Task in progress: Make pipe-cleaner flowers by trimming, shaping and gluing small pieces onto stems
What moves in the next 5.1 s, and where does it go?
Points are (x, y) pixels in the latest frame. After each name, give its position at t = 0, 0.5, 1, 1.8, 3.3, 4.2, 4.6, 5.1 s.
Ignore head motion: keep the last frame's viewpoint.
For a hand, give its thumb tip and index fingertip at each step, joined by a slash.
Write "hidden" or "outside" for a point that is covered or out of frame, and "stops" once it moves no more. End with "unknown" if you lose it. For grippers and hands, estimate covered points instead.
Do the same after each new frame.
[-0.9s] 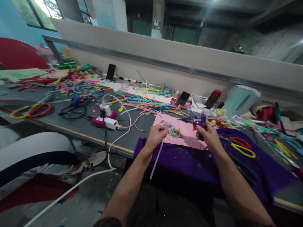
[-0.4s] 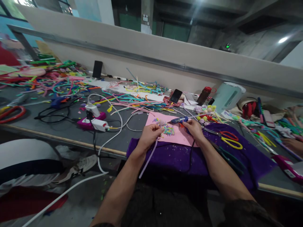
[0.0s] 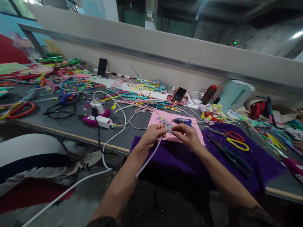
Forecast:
lilac pipe-cleaner flower stem: (155, 150) (154, 149) (149, 155) (149, 155) (150, 155) (152, 142) (160, 144) (155, 143)
left hand: (170, 130)/(164, 133) (170, 131)/(167, 135) (170, 137)/(168, 141) (170, 138)/(169, 142) (171, 135)/(168, 139) (159, 120)/(160, 121) (162, 123)/(162, 124) (159, 122)/(159, 122)
right hand: (175, 132)/(173, 130) (177, 129)/(177, 131) (180, 131)/(178, 132) (176, 133)/(176, 135) (180, 127)/(176, 128) (156, 129)/(157, 134) (159, 130)/(163, 136) (181, 119)/(181, 123)

